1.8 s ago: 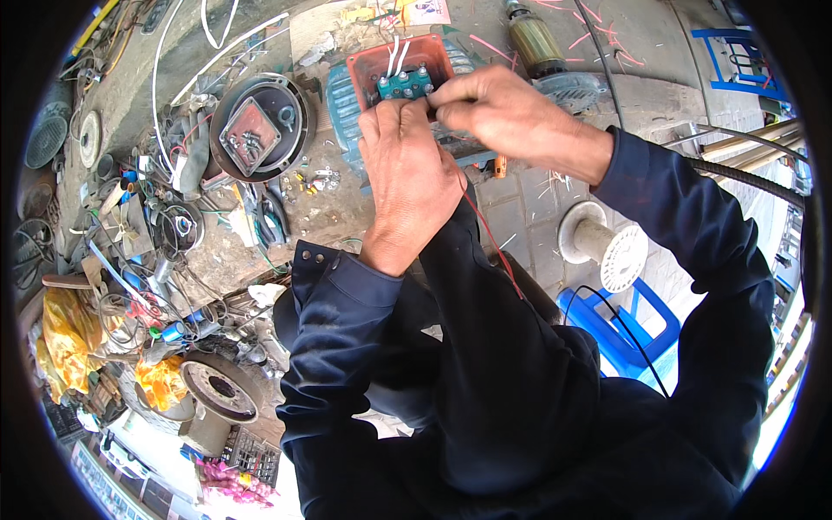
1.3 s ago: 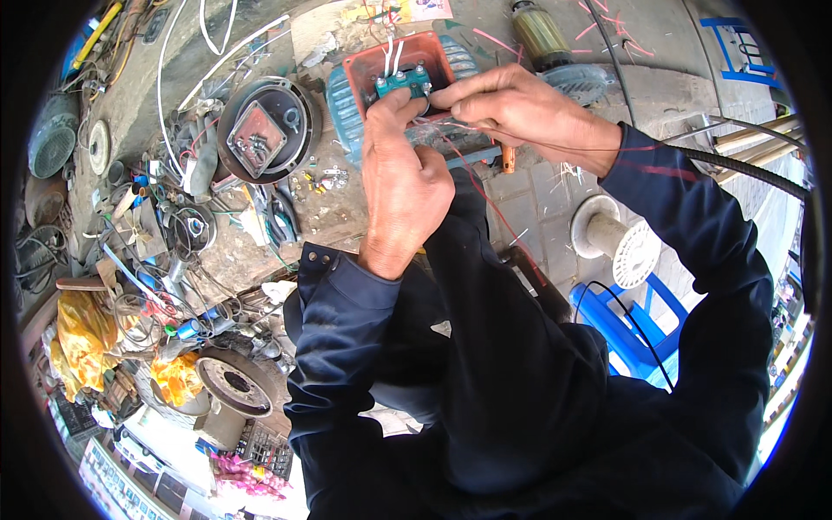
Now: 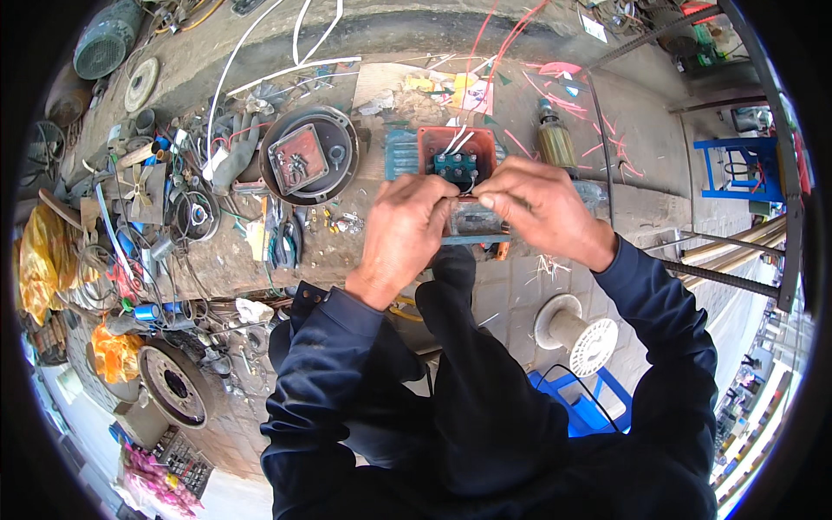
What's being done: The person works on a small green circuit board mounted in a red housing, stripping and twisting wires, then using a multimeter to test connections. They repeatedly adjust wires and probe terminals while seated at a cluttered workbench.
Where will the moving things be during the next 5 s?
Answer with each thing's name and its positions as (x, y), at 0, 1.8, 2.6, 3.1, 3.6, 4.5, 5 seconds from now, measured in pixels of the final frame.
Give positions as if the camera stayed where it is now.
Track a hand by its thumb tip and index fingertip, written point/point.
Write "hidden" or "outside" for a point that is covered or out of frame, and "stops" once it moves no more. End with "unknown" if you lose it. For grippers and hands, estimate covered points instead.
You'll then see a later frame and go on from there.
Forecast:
red motor lead wires with white sleeves: (468, 196) (470, 168) (465, 169) (464, 171) (462, 172) (466, 183) (470, 190)
left hand: (445, 203)/(447, 194) (453, 190)/(451, 180) (457, 230)/(454, 184) stops
right hand: (486, 201)/(480, 190) (484, 163)/(487, 164) (485, 164)/(479, 157) (489, 173)/(479, 163) (491, 172)/(482, 164) (483, 184)/(484, 181) (486, 187)/(479, 180)

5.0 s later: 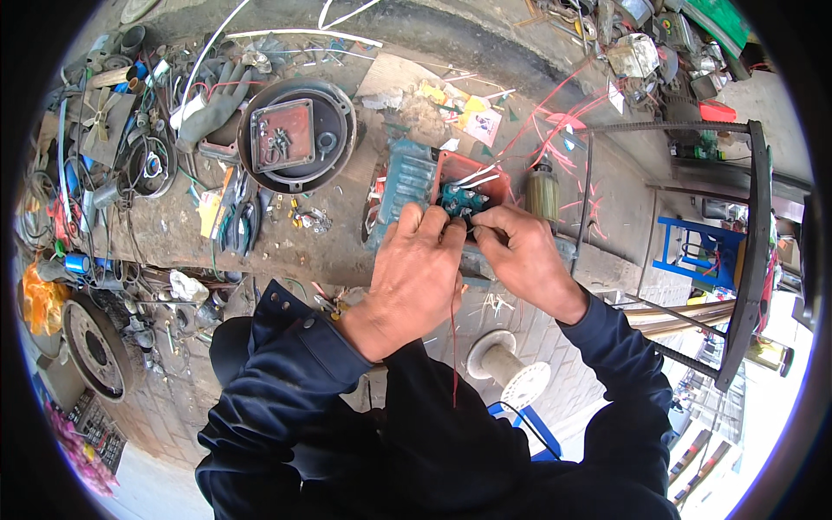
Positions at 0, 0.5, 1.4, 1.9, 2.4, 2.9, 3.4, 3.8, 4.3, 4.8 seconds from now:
red motor lead wires with white sleeves: (469, 227) (467, 227) (469, 229) (464, 228) (457, 232) (464, 221) (462, 224) (460, 223) (461, 212) (457, 206)
left hand: (442, 268)/(458, 222) (442, 259)/(458, 216) (434, 269)/(457, 222) (427, 256)/(461, 221) (430, 252)/(453, 229) (449, 216)/(447, 205) (452, 231)/(449, 223) (443, 234)/(447, 224) (441, 221)/(448, 210) (434, 230)/(443, 209)
right hand: (485, 229)/(478, 219) (479, 232)/(470, 228) (487, 234)/(468, 222) (490, 220)/(473, 217) (470, 243)/(454, 222) (478, 242)/(487, 218) (484, 222)/(492, 220) (488, 255)/(484, 238) (479, 212)/(477, 207) (464, 194)/(469, 190)

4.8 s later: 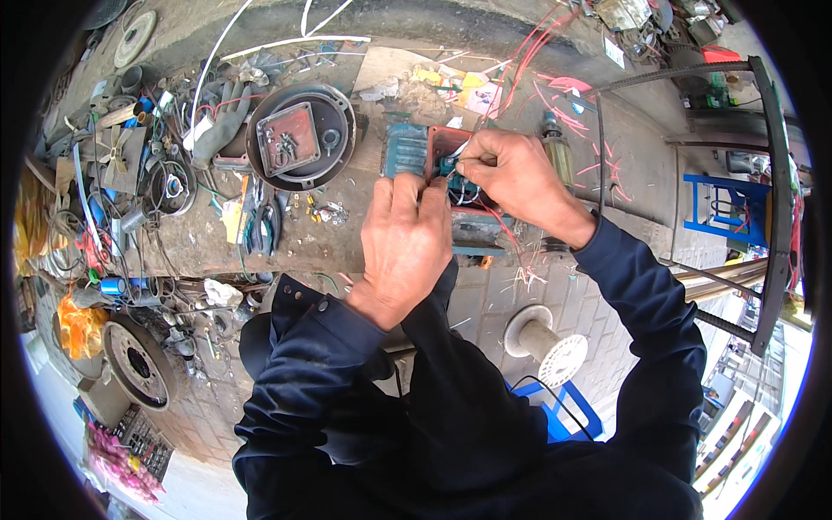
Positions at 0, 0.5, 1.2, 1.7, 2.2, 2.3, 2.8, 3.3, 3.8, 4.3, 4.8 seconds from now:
red motor lead wires with white sleeves: (458, 179) (453, 172) (452, 176) (444, 179) (440, 183) (439, 183) (440, 182) (447, 179) stops
left hand: (438, 205)/(442, 183) (438, 229)/(435, 186) (444, 219)/(443, 183) (428, 199)/(437, 174) (429, 192)/(435, 172) (429, 191)/(436, 172) (436, 190)/(437, 175) (430, 198)/(431, 186) (449, 225)/(440, 185) (462, 254)/(433, 187) (461, 258)/(433, 188)

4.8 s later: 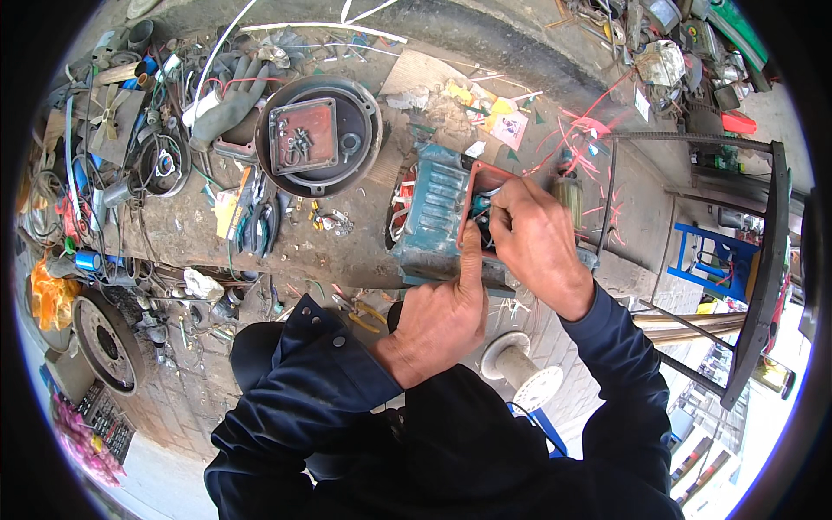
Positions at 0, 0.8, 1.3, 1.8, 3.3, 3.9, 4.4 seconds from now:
red motor lead wires with white sleeves: (480, 216) (481, 218) (483, 228) (485, 235) (485, 237) (484, 232) (490, 238)
left hand: (474, 296)/(460, 223) (473, 300)/(460, 225) (466, 297)/(466, 222) (452, 292)/(468, 226) (460, 286)/(477, 233) (462, 285)/(481, 232) (449, 290)/(480, 233)
right hand: (501, 211)/(507, 208) (502, 216)/(508, 211) (500, 243)/(497, 228) (501, 245)/(490, 230) (504, 239)/(485, 236) (507, 241)/(485, 231) (512, 235)/(492, 234)

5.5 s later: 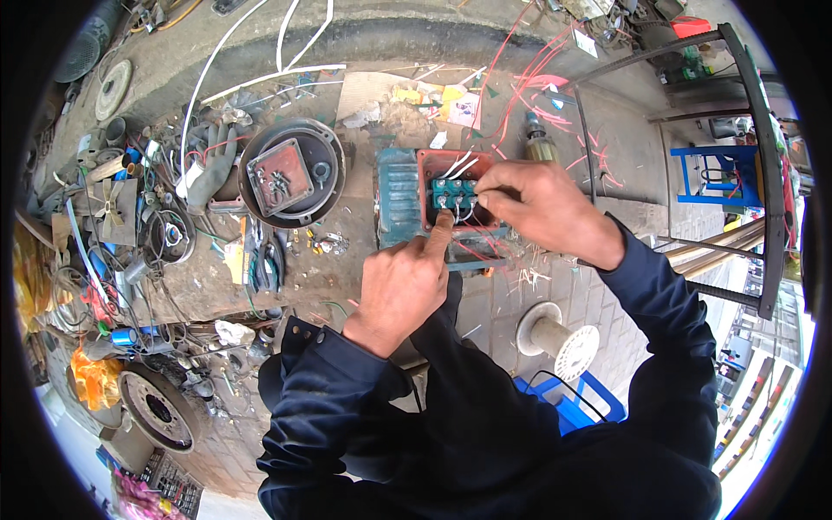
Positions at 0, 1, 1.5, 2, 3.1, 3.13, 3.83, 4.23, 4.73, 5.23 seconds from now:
red motor lead wires with white sleeves: (468, 208) hidden hidden hidden hidden hidden hidden (465, 189) (458, 193) (457, 197)
left hand: (431, 259)/(450, 213) (484, 245)/(479, 219) (484, 241)/(484, 221) (488, 235)/(483, 219) (492, 233)/(486, 218) (492, 233)/(486, 219) (489, 248)/(487, 223) (467, 262)/(483, 226) (463, 264)/(478, 225) (463, 263)/(476, 224)
right hand: (491, 200)/(488, 196) (493, 177)/(489, 158) (495, 175)/(490, 160) (493, 183)/(489, 168) (493, 174)/(498, 164) (493, 173)/(498, 164) (500, 176)/(496, 168) (488, 205)/(488, 198) (476, 209)/(475, 198) (471, 208)/(473, 195)

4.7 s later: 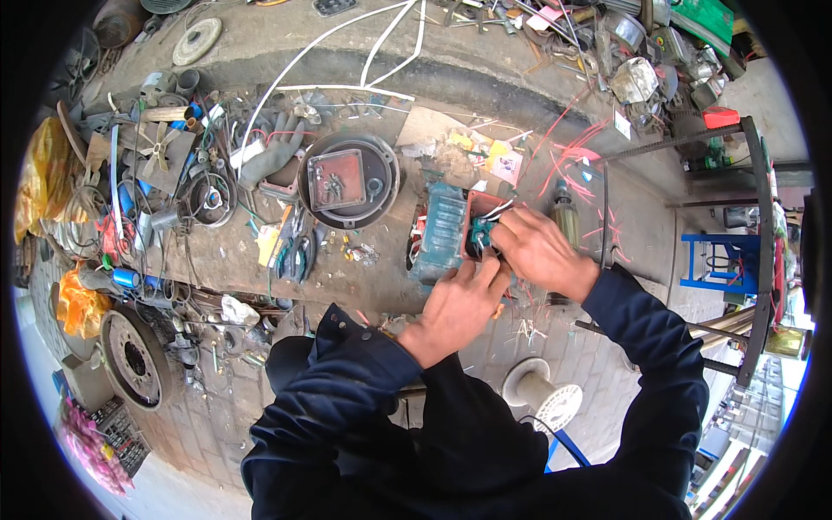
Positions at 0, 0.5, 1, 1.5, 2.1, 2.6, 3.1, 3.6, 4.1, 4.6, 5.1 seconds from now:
right hand: (503, 251)/(504, 241) (499, 249)/(503, 238) (501, 250)/(503, 237) (502, 247)/(504, 236) (501, 247)/(506, 236) (487, 237)/(494, 228) (490, 239)/(498, 231) (488, 239)/(499, 231) (488, 240)/(499, 232) (493, 237)/(496, 229) (488, 238)/(495, 226)

